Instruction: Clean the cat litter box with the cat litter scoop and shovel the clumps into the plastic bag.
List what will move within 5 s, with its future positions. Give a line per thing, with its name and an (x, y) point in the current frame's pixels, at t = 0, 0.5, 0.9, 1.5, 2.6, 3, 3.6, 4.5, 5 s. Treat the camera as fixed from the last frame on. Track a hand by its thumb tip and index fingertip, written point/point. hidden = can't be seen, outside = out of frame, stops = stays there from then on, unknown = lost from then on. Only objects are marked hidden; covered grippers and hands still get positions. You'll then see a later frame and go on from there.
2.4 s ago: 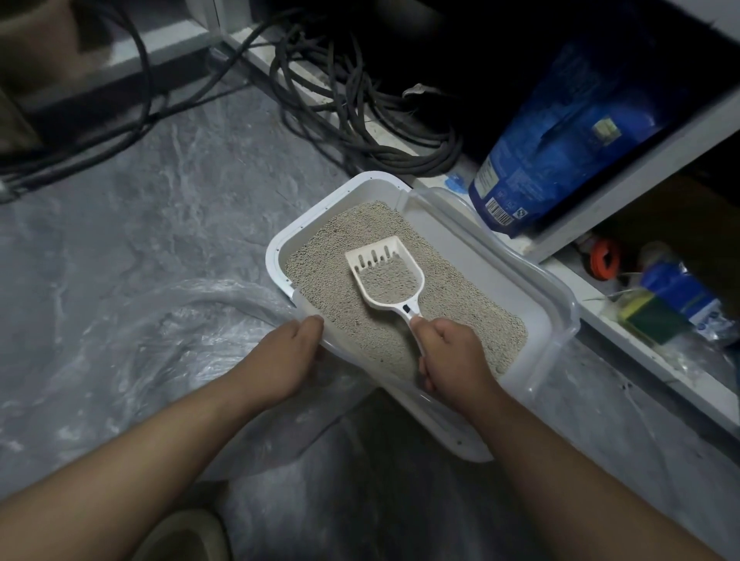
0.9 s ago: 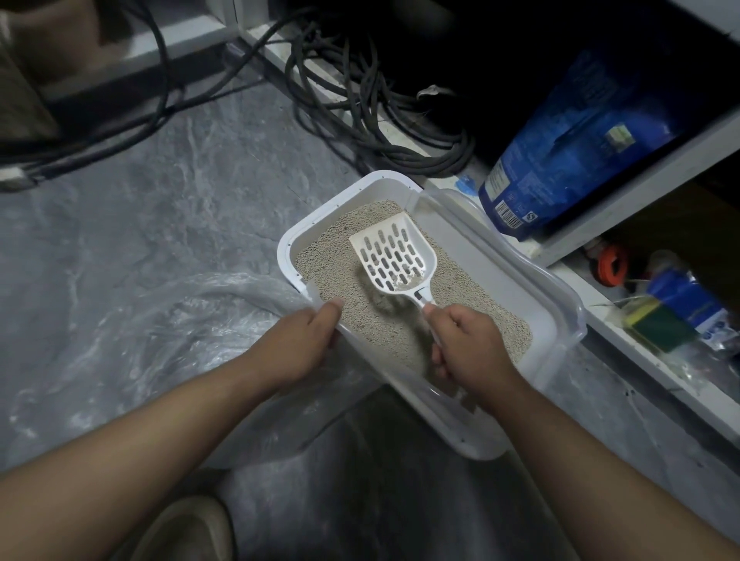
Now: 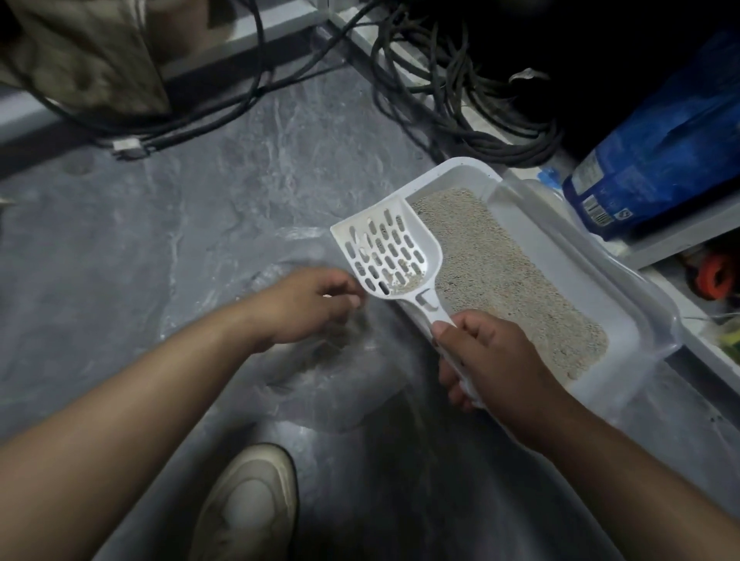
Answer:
white slotted litter scoop: (395, 260) (379, 275) (360, 325) (376, 323) (586, 299) (594, 325) (503, 246) (433, 267) (473, 257)
clear plastic bag: (324, 353) (316, 334) (306, 330) (309, 326) (306, 311) stops
left hand: (354, 303)/(363, 300) (346, 350)/(372, 337) (322, 357)/(308, 334) (348, 378)/(315, 342) (449, 283)/(424, 326) (426, 301)/(425, 331) (415, 302)/(421, 339) (408, 319)/(408, 338) (404, 316)/(404, 339)
right hand: (437, 323)/(444, 351) (420, 340)/(426, 360) (390, 361)/(404, 366) (420, 364)/(418, 360) (651, 337)/(642, 329) (639, 346)/(632, 328) (547, 271)/(552, 281) (470, 278)/(451, 267) (527, 265)/(517, 264)

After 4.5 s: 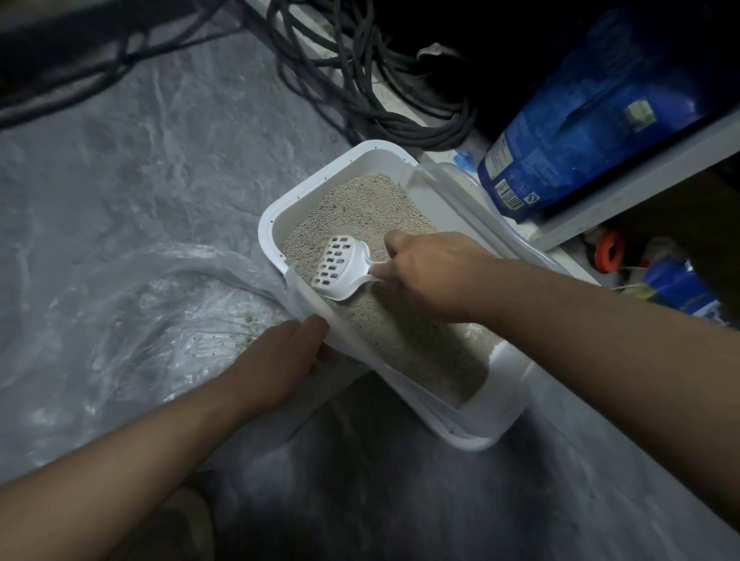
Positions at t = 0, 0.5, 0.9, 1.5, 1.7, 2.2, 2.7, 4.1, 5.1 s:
white slotted litter scoop: (345, 267) (385, 255) (325, 249) (370, 202) (351, 259) (485, 298) (448, 362) (387, 280) (416, 264)
left hand: (318, 330)/(326, 345) (318, 324)/(323, 346) (321, 325)/(326, 347) (321, 318)/(323, 345) (313, 328)/(323, 344) (318, 319)/(327, 345) (322, 320)/(329, 346) (322, 321)/(324, 349) (327, 316)/(327, 345)
right hand: (384, 277)/(365, 265) (438, 261)/(430, 259) (366, 264)/(354, 248) (402, 225)/(405, 228) (386, 270)/(388, 268) (531, 311)/(533, 338) (477, 357)/(472, 377) (423, 328)/(423, 336) (451, 313)/(438, 341)

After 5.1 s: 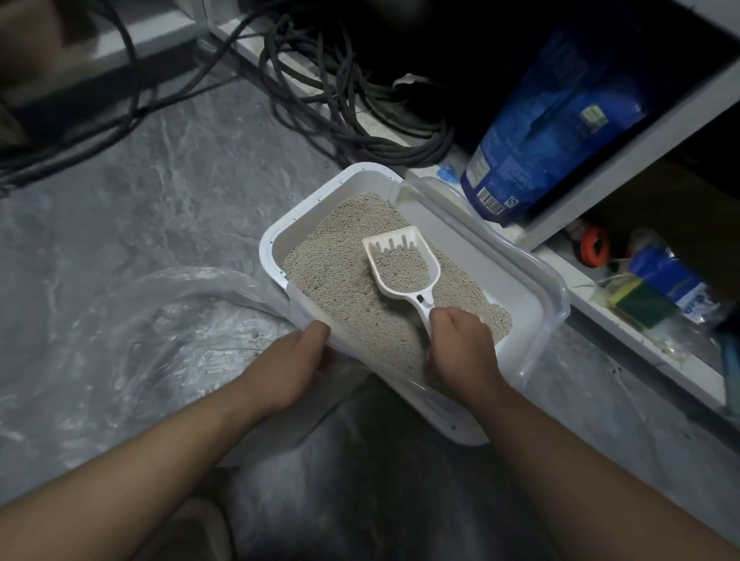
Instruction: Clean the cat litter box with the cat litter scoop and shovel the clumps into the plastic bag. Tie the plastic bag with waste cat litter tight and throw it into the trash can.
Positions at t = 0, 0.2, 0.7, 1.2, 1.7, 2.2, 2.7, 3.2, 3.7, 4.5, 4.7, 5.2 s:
white slotted litter scoop: (405, 268) (402, 271) (400, 270) (371, 252) (265, 327) (263, 340) (277, 286) (386, 305) (387, 302) stops
clear plastic bag: (197, 350) (197, 350) (197, 350) (197, 350) (221, 383) (220, 377) (230, 371) (226, 361) (226, 361) (172, 349) (87, 308) hidden
left hand: (324, 320)/(328, 350) (324, 319)/(326, 354) (324, 318)/(323, 354) (342, 304)/(338, 346) (190, 352)/(208, 325) (205, 376)/(206, 336) (212, 358)/(222, 324) (157, 351)/(157, 298) (95, 373)/(47, 299) outside outside unknown
right hand: (440, 311)/(431, 339) (440, 311)/(430, 341) (438, 312)/(440, 343) (419, 306)/(412, 338) (309, 372)/(323, 400) (293, 378)/(308, 378) (322, 336)/(350, 362) (407, 311)/(411, 327) (266, 318)/(304, 270) (249, 277)/(254, 285) (180, 188)/(189, 213) unknown

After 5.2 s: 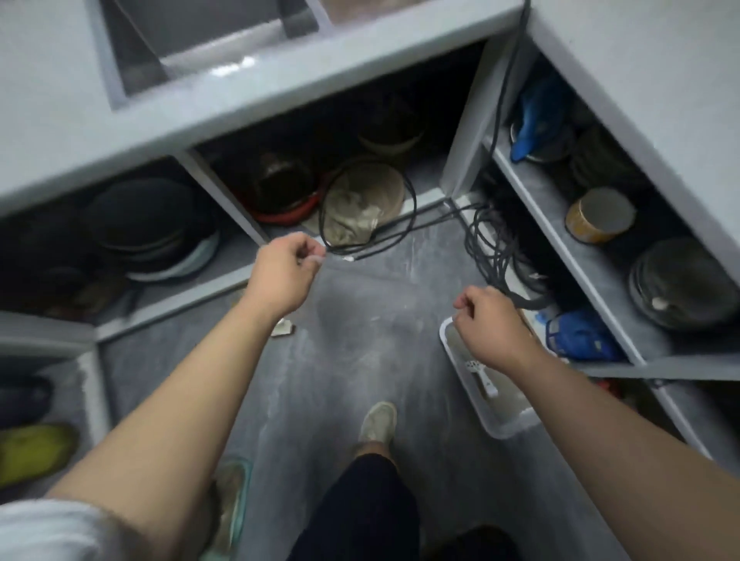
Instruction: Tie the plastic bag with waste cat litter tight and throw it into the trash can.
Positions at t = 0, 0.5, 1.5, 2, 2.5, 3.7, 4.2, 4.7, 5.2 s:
clear plastic bag: (370, 318) (302, 314) outside outside (557, 550) (385, 522) hidden hidden hidden
left hand: (318, 256)/(321, 257) (224, 161)/(235, 160) unknown
right hand: (467, 314)/(461, 313) (418, 325)/(452, 288) outside outside outside unknown

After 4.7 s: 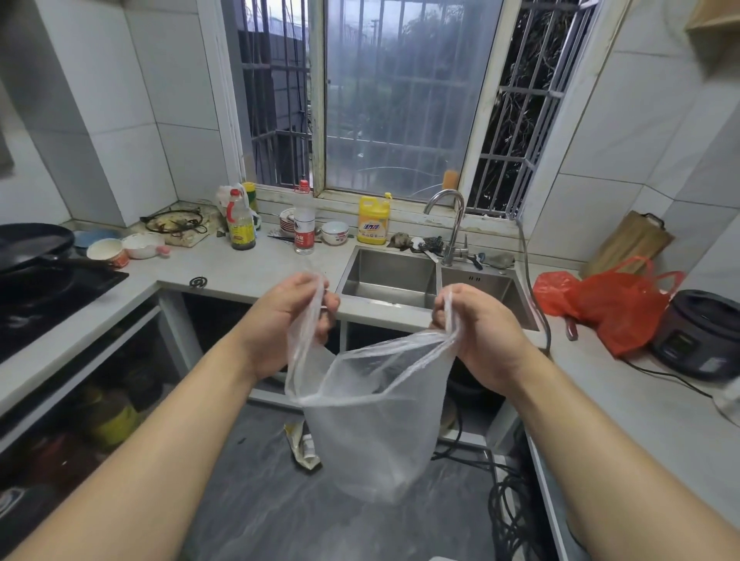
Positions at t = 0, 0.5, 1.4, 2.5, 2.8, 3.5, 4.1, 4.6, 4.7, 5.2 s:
clear plastic bag: (372, 411) (374, 395) (380, 417) (381, 423) (383, 423) (370, 360) (377, 372) (354, 366) (349, 363) (327, 395)
left hand: (326, 286)/(328, 290) (343, 276)/(351, 284) (372, 275)/(374, 283) (389, 311)/(389, 298) (408, 388)/(407, 363) (377, 392)/(348, 385) (332, 347)/(328, 344) (304, 304)/(308, 289) (294, 295)/(298, 284) (323, 316)/(325, 289)
right hand: (442, 303)/(437, 306) (442, 294)/(434, 296) (415, 280)/(411, 283) (393, 290)/(397, 306) (395, 288)/(398, 306) (422, 289)/(416, 293) (444, 303)/(441, 304) (441, 290)/(438, 292) (437, 285)/(434, 288) (402, 275)/(398, 282)

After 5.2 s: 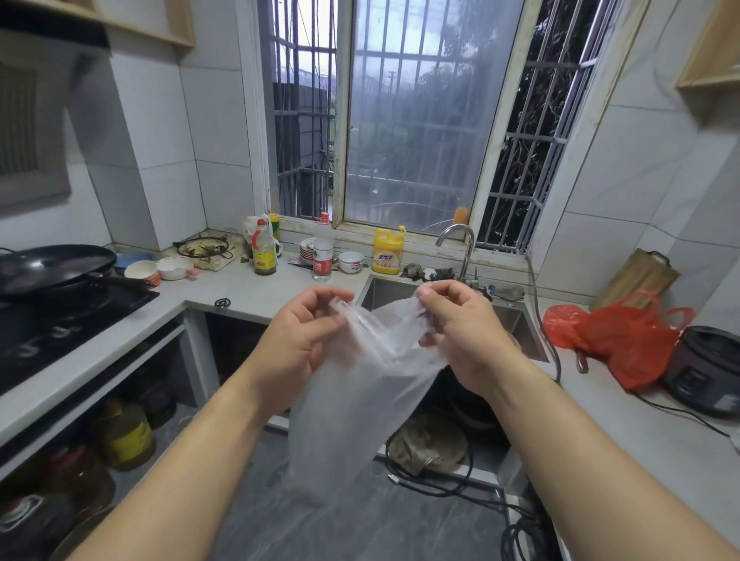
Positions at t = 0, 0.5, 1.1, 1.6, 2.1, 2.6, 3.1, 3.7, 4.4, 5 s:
clear plastic bag: (353, 387) (340, 390) (310, 354) (325, 385) (338, 404) (332, 354) (356, 391) (351, 393) (366, 441) (329, 422)
left hand: (353, 319)/(355, 297) (283, 288)/(284, 270) (268, 267)/(265, 254) (271, 276)/(262, 261) (345, 305)/(337, 280) (280, 261)/(275, 246) (341, 272)/(338, 256) (373, 299)/(354, 273) (383, 366)/(366, 403) (350, 406)/(359, 404)
right hand: (418, 290)/(415, 295) (432, 297)/(422, 303) (354, 378)/(377, 281) (399, 303)/(377, 306) (362, 299)/(349, 295) (402, 268)/(385, 268) (368, 266)/(354, 267) (360, 302)/(344, 287) (370, 291)/(361, 283) (304, 356)/(295, 380)

